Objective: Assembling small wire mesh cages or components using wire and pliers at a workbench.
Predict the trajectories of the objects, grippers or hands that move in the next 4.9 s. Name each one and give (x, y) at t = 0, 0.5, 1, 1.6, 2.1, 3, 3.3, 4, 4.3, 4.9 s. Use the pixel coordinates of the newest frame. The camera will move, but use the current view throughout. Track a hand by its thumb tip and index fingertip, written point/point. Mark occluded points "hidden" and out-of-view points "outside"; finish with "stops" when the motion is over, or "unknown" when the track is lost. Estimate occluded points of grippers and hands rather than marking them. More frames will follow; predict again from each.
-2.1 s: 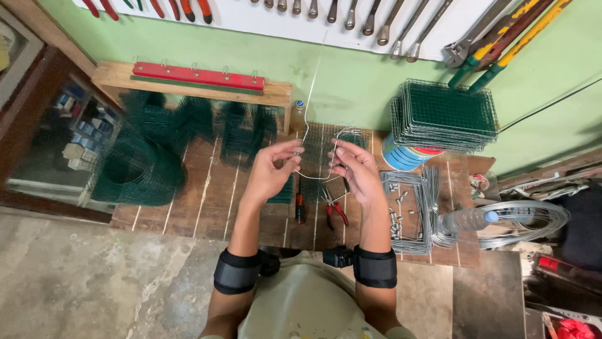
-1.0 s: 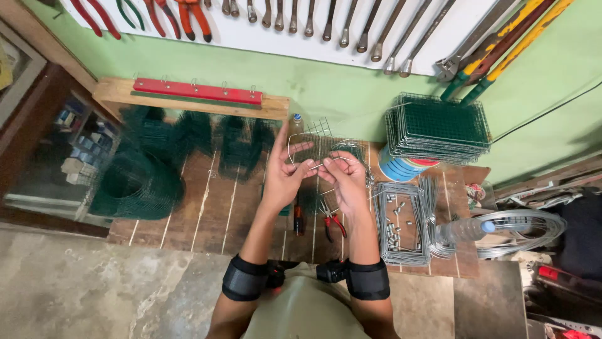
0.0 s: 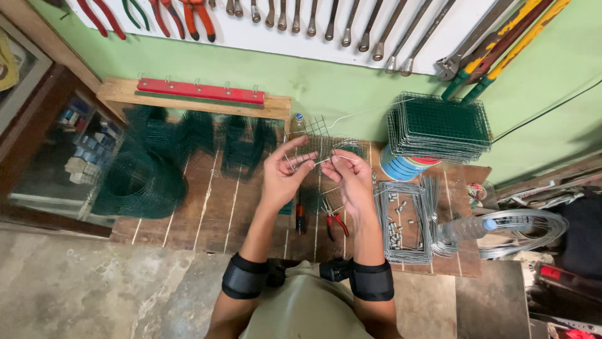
small wire mesh piece: (311, 141) (309, 145) (307, 146) (303, 145) (301, 143) (301, 143) (300, 143) (301, 147) (299, 147) (295, 150)
right hand: (339, 159)/(334, 151) (336, 162)/(334, 153) (334, 164)/(333, 156) (333, 168)/(330, 155) (329, 166)/(329, 157) (335, 164)/(329, 156) (331, 160)/(353, 135) (331, 164)/(347, 151) (337, 170)/(343, 152) (328, 233)/(338, 214)

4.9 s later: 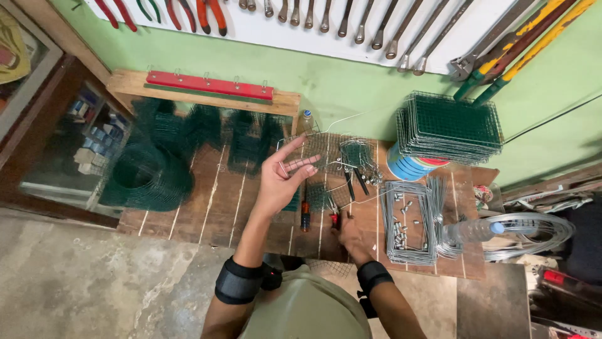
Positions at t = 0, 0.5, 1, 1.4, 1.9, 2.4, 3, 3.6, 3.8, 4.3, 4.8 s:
bent silver wire frame: (317, 166) (317, 164) (324, 164) (325, 164) (319, 162) (306, 164) (295, 173) (294, 167) (290, 165) (282, 162) (281, 165)
small wire mesh piece: (305, 148) (303, 147) (309, 147) (310, 144) (304, 143) (290, 149) (280, 154) (275, 147) (272, 147) (263, 142) (262, 145)
red-handled long-nose pliers: (336, 217) (345, 219) (349, 177) (348, 176) (340, 171) (326, 172) (320, 174) (321, 165) (319, 164) (308, 161) (307, 163)
left hand: (310, 168)/(303, 136) (307, 166)/(298, 135) (315, 166)/(307, 134) (315, 167)/(307, 136) (308, 165)/(301, 136) (292, 168)/(287, 142) (283, 175)/(277, 140) (280, 166)/(276, 130) (276, 166)/(272, 128) (268, 162)/(262, 125) (269, 165)/(263, 127)
right hand: (332, 232)/(342, 213) (349, 227)/(350, 212) (344, 176)/(342, 176) (344, 172)/(341, 167) (339, 169)/(339, 161) (324, 170)/(323, 165) (309, 173)/(321, 172) (307, 169)/(322, 161) (302, 168)/(324, 157) (297, 163)/(310, 154) (296, 168)/(309, 159)

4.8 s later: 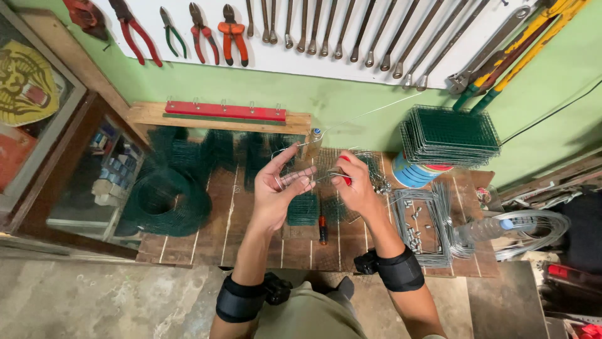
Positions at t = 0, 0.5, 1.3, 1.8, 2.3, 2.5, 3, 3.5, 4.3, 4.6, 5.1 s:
red-handled long-nose pliers: (343, 175) (344, 177) (342, 179) (344, 175) (324, 185) (325, 186) (325, 188) (325, 188) (322, 188) (324, 181) (332, 185)
left hand: (306, 179)/(296, 146) (306, 187)/(296, 152) (305, 188)/(297, 155) (307, 187)/(298, 156) (301, 179)/(295, 159) (304, 179)/(300, 163) (306, 180)/(304, 166) (303, 180)/(300, 164) (301, 183)/(288, 158) stops
right hand: (332, 180)/(337, 172) (331, 187)/(340, 169) (332, 189)/(336, 175) (328, 186)/(339, 166) (331, 174)/(318, 181) (333, 172)/(321, 184) (333, 171)/(322, 185) (334, 172)/(319, 188) (329, 174)/(315, 185) (327, 176)/(319, 186) (326, 183)/(326, 168)

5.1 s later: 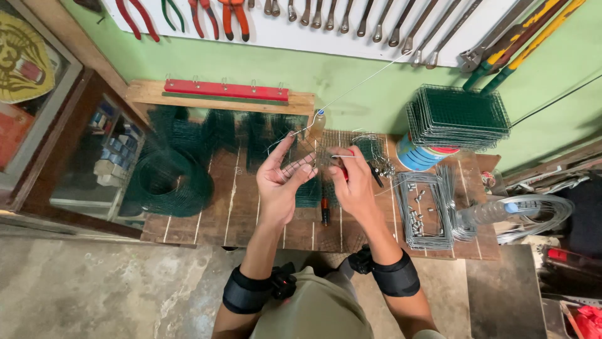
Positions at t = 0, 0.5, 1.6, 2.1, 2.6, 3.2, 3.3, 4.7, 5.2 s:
bent silver wire frame: (315, 162) (319, 164) (327, 167) (330, 163) (351, 164) (383, 166) (386, 165) (399, 166) (400, 166)
small wire mesh piece: (299, 151) (304, 152) (312, 156) (313, 150) (336, 147) (372, 149) (374, 148) (401, 143) (400, 145)
red-handled long-nose pliers: (339, 167) (333, 166) (338, 175) (347, 172) (393, 169) (420, 168) (421, 167) (436, 171) (435, 169)
left hand: (306, 168)/(291, 137) (313, 169)/(298, 138) (325, 172)/(312, 142) (324, 166)/(308, 135) (348, 168)/(332, 137) (382, 171)/(370, 139) (383, 170)/(372, 140) (391, 171)/(388, 149) (393, 173)/(393, 153)
right hand: (333, 165)/(332, 150) (344, 168)/(325, 161) (354, 168)/(333, 174) (355, 168)/(343, 160) (381, 160)/(383, 154) (403, 159)/(397, 159) (404, 160)/(398, 159) (419, 160)/(418, 162) (418, 161)/(416, 161)

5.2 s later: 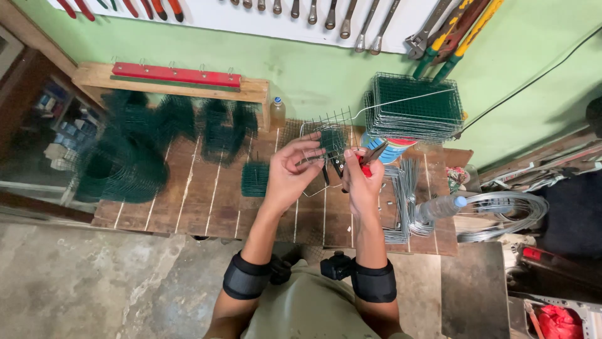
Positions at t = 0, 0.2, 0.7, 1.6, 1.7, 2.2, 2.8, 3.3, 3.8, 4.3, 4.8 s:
small wire mesh piece: (329, 135) (329, 135) (328, 137) (319, 132) (319, 132) (322, 136) (320, 135) (320, 135) (320, 134) (310, 131) (313, 132)
red-handled long-nose pliers: (367, 161) (367, 161) (366, 161) (357, 165) (357, 165) (359, 168) (356, 165) (354, 166) (355, 164) (337, 169) (335, 165)
left hand: (320, 164)/(318, 144) (322, 161)/(320, 141) (326, 160)/(325, 132) (321, 159)/(315, 128) (322, 159)/(316, 128) (324, 164)/(319, 133) (322, 163)/(317, 131) (322, 162)/(317, 133) (325, 160)/(318, 133) (317, 155)/(306, 131) (318, 158)/(309, 134)
right hand: (349, 153)/(349, 152) (347, 153)/(348, 152) (348, 153)/(351, 158) (338, 162)/(340, 154) (337, 161)/(338, 155) (337, 161)/(343, 159) (336, 160)/(338, 161) (335, 160)/(337, 163) (337, 158)/(339, 158) (343, 156)/(331, 162) (334, 158)/(331, 168)

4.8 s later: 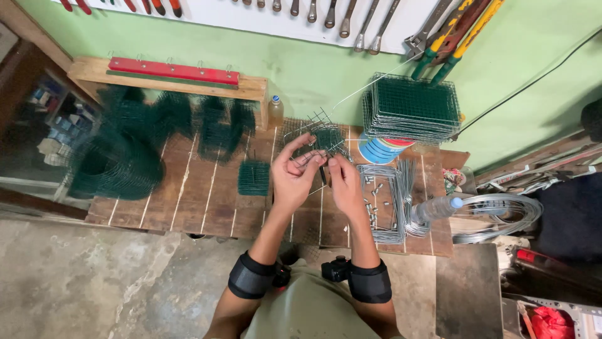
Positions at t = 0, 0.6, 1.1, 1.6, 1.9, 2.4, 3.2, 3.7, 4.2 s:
bent silver wire frame: (322, 153) (325, 162) (324, 166) (319, 153) (317, 153) (313, 150) (314, 152) stops
small wire mesh piece: (311, 133) (316, 138) (317, 143) (311, 140) (309, 144) (306, 142) (302, 140) (296, 136) (297, 137)
red-handled long-nose pliers: (334, 166) (342, 170) (345, 167) (326, 173) (322, 177) (317, 178) (317, 180) (320, 166) (325, 166)
left hand: (317, 158)/(307, 134) (320, 164)/(311, 135) (321, 172)/(316, 141) (315, 160)/(312, 139) (312, 158)/(315, 143) (308, 158)/(309, 143) (307, 159)/(304, 142) (306, 160)/(294, 137) (307, 162)/(294, 138)
right hand: (332, 159)/(330, 169) (334, 164)/(339, 169) (326, 168)/(342, 154) (331, 163)/(320, 171) (326, 162)/(316, 171) (322, 167)/(313, 173) (322, 167)/(313, 180) (320, 168)/(313, 170) (324, 169)/(324, 167)

